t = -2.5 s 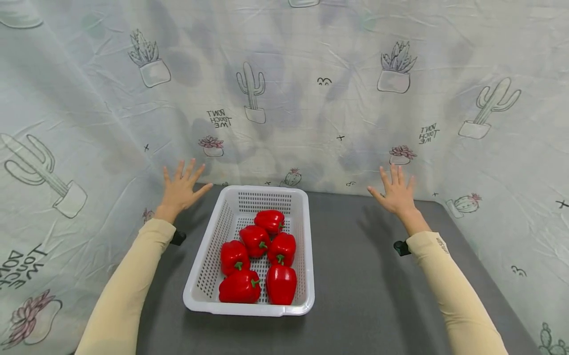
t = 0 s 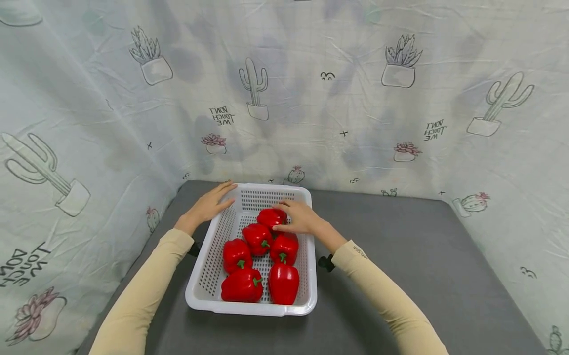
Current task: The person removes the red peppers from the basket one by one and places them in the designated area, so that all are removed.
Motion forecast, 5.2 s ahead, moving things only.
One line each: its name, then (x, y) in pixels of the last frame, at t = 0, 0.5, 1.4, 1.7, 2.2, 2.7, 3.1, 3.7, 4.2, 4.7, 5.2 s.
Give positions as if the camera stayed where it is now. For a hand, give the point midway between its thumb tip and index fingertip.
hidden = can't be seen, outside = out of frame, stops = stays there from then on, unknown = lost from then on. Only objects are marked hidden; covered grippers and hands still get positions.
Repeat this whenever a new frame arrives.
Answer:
red bell pepper: (271, 218) (271, 219) (273, 212) (274, 205) (283, 197) (297, 192) (312, 193) (333, 197) (350, 204) (366, 211) (382, 218)
right hand: (270, 218) (270, 220) (273, 211) (276, 205) (286, 197) (301, 192) (316, 193) (337, 197) (355, 204) (372, 210) (388, 217)

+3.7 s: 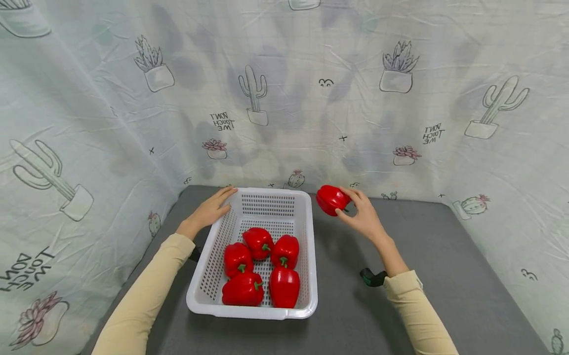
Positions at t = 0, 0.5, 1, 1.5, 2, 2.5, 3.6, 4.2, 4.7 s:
red bell pepper: (333, 200) (350, 207) (366, 214) (382, 220) stops
right hand: (337, 200) (355, 207) (372, 213) (388, 220) (396, 223) (396, 222) (379, 211) (355, 203) (334, 200)

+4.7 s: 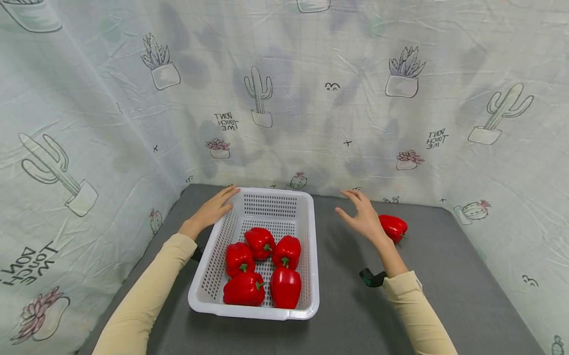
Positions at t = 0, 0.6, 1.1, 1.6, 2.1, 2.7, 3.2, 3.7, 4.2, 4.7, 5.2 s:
right hand: (337, 202) (315, 206) (300, 214) (288, 226) (281, 236) (277, 246) (277, 249) (278, 247) (279, 246) (281, 243) (285, 238)

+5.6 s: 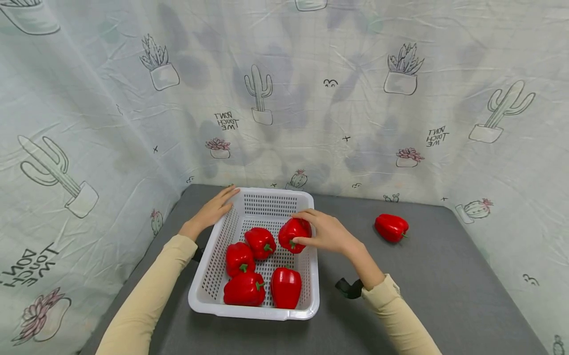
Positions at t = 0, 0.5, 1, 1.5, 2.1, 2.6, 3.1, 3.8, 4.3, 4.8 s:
red bell pepper: (294, 236) (307, 223) (319, 217) (335, 216) (349, 224) (357, 231) (362, 235) (364, 238) (364, 236) (368, 233)
right hand: (290, 231) (304, 219) (319, 213) (337, 213) (352, 219) (359, 227) (365, 232) (367, 232) stops

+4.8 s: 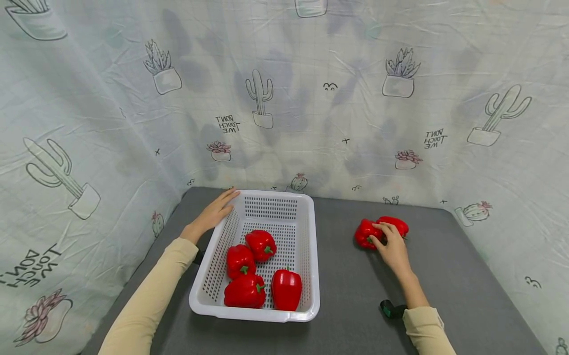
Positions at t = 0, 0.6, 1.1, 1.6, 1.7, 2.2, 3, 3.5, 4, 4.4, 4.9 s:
right hand: (370, 233) (369, 228) (357, 222) (342, 218) (339, 216) (323, 213) (297, 211) (279, 223) (265, 233) (259, 240) (253, 245)

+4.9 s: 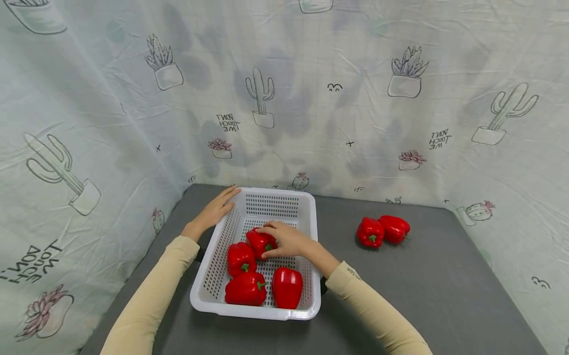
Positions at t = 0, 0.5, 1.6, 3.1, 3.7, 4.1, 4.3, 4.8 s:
red bell pepper: (260, 243) (261, 243) (260, 238) (275, 221) (290, 211) (304, 204) (310, 203) (328, 205)
right hand: (255, 246) (256, 244) (257, 240) (276, 224) (291, 215) (306, 208) (312, 208) (329, 210)

